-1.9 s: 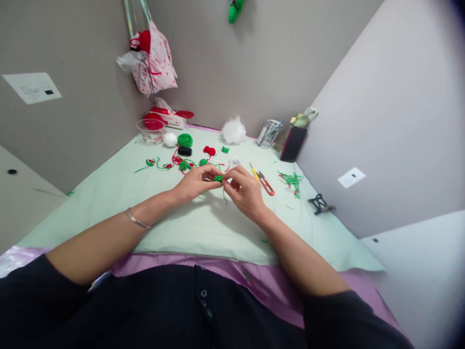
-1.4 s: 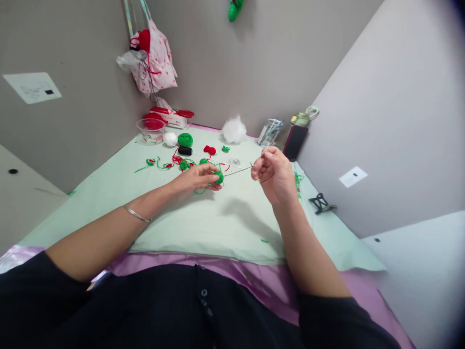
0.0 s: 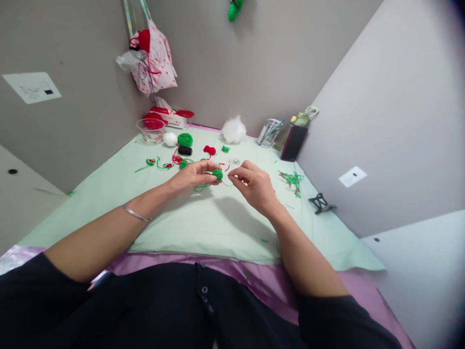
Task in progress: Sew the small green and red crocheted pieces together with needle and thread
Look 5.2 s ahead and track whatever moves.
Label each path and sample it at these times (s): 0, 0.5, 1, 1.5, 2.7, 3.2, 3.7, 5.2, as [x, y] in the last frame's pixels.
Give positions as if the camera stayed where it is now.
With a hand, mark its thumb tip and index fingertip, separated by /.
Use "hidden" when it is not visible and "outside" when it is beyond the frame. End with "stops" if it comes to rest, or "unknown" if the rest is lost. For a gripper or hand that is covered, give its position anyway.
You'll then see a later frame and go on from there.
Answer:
left hand: [220, 179]/[221, 171] [221, 178]/[223, 175] [222, 178]/[227, 171] [223, 179]/[230, 178] [223, 179]/[225, 172] [227, 187]/[222, 183] [225, 186]/[219, 180] [221, 180]/[224, 171]
right hand: [231, 177]/[228, 181] [232, 178]/[229, 183] [230, 176]/[227, 178] [229, 179]/[230, 182] [229, 176]/[230, 175] [226, 181]/[224, 184] [239, 166]/[240, 173] [231, 179]/[228, 182]

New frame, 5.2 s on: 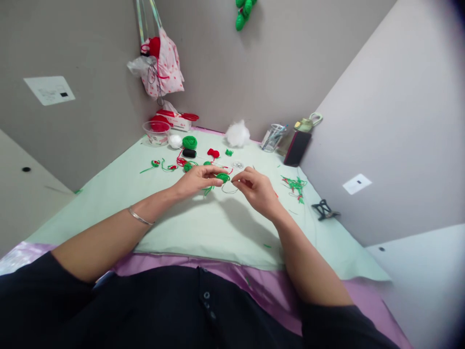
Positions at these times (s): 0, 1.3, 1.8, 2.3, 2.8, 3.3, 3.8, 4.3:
small green crocheted ball: [223, 178] [225, 177] [225, 183] [223, 189] [221, 192] [219, 184] [220, 183] [217, 178]
sewing needle: [231, 180] [232, 172] [241, 170] [249, 168] [257, 166] [255, 168] hidden hidden
length of green thread: [230, 192] [227, 188] [223, 200] [237, 183] [240, 183] [241, 176] stops
left hand: [225, 183]/[228, 174] [229, 183]/[227, 176] [231, 188]/[230, 183] [230, 189]/[227, 187] [227, 188]/[227, 187] [224, 179]/[227, 182] [224, 179]/[227, 180] [221, 172]/[226, 176]
right hand: [236, 182]/[233, 185] [235, 181]/[234, 178] [230, 181]/[230, 184] [249, 163]/[254, 170] [254, 162]/[261, 169] [258, 165]/[263, 168] [263, 174]/[263, 175] [267, 183]/[268, 178]

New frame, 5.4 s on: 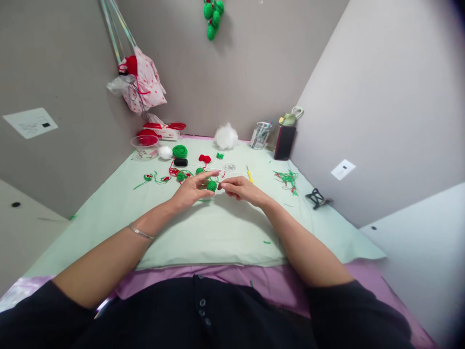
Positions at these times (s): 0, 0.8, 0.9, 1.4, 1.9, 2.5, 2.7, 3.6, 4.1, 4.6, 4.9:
small green crocheted ball: [211, 186] [212, 188] [212, 188] [211, 187] [212, 188] [212, 189] [210, 189] [165, 162] [136, 187] stops
sewing needle: hidden hidden hidden hidden hidden hidden hidden hidden [219, 180] [227, 171] [227, 171]
length of green thread: hidden hidden hidden hidden hidden hidden [233, 183] [231, 178] [214, 184] [221, 177] [221, 185]
red-handled thread snips: [222, 186] [219, 189] [220, 189] [221, 188] [220, 189] [226, 184] [259, 170] [271, 179] stops
left hand: [216, 195]/[220, 172] [216, 196]/[220, 173] [216, 197]/[221, 174] [216, 194]/[221, 172] [216, 197]/[222, 174] [216, 198]/[223, 174] [214, 197]/[223, 175] [178, 161]/[176, 155] [217, 183]/[216, 185] [219, 196]/[221, 191] [216, 185]/[217, 181]
right hand: [220, 185]/[221, 193] [218, 188]/[226, 196] [218, 188]/[225, 196] [220, 186]/[222, 194] [219, 187]/[220, 196] [228, 182]/[229, 188] [254, 170]/[255, 173] [237, 180]/[233, 180] [220, 180]/[223, 181] [231, 172]/[236, 174] [230, 169]/[234, 171]

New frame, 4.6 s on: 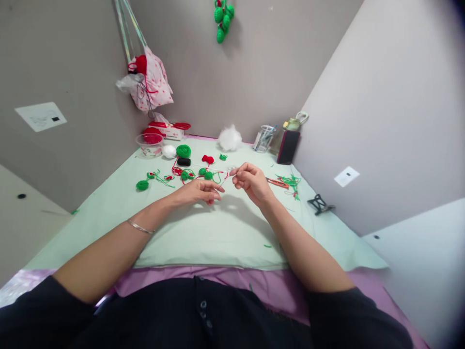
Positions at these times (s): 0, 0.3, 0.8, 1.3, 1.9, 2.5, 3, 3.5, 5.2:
sewing needle: [232, 173] [231, 173] [222, 181] [217, 183] [226, 201] hidden hidden hidden [241, 192]
length of green thread: [227, 178] [226, 186] [216, 195] [221, 187] [230, 191] [236, 178] [221, 184] [302, 177] hidden
black thread spool: [184, 162] [184, 162] [184, 162] [184, 162] [184, 162] [184, 162] [184, 162] [184, 162] [207, 154]
left hand: [222, 197]/[224, 192] [219, 186]/[220, 182] [221, 182]/[220, 189] [217, 181]/[214, 183] [226, 205]/[225, 205] [214, 189]/[209, 190] [219, 185]/[215, 187] [189, 158]/[188, 158] [210, 158]/[209, 153]
right hand: [235, 174]/[240, 175] [235, 170]/[238, 173] [225, 179]/[226, 180] [231, 173]/[232, 175] [236, 168]/[237, 174] [263, 154]/[267, 162] [224, 181]/[228, 184] [309, 166]/[307, 168] unknown

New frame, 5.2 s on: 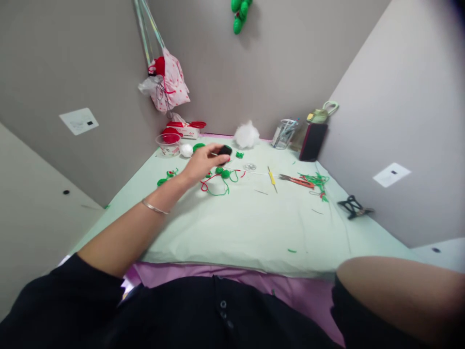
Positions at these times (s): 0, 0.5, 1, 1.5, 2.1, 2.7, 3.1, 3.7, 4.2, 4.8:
black thread spool: [225, 151] [231, 180] [235, 175] [235, 175] [239, 179] [257, 162] [283, 154] [306, 152] [286, 156] [258, 162]
left hand: [228, 156]/[227, 150] [236, 172]/[239, 177] [237, 174]/[237, 172] [235, 171]/[234, 177] [234, 177]/[232, 176] [218, 157]/[217, 163] [205, 153]/[204, 159] [165, 172]/[161, 180] [164, 175]/[159, 170] [243, 166]/[242, 169]

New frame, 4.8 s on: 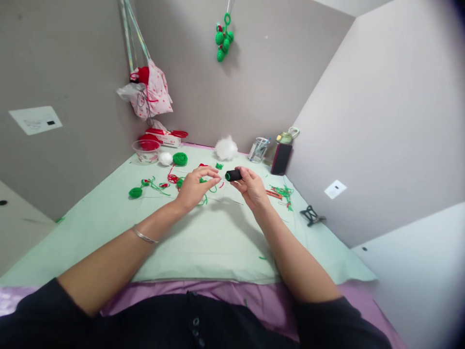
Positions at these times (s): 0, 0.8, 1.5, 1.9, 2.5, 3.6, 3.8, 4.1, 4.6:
black thread spool: [234, 175] [219, 176] [186, 161] [182, 159] [192, 166] [201, 173] [193, 163] [191, 160] [184, 162]
left hand: [221, 178]/[220, 181] [212, 176]/[214, 177] [177, 159]/[171, 163] [171, 157]/[168, 159] [183, 161]/[178, 165] [194, 168]/[192, 170] [183, 162]/[180, 163] [182, 161]/[180, 163] [177, 159]/[173, 162]
right hand: [240, 167]/[237, 169] [228, 173]/[226, 171] [238, 195]/[233, 199] [228, 200]/[227, 201] [235, 182]/[231, 183] [223, 186]/[219, 186] [249, 177]/[243, 181] [238, 201]/[235, 202] [302, 172]/[296, 181]

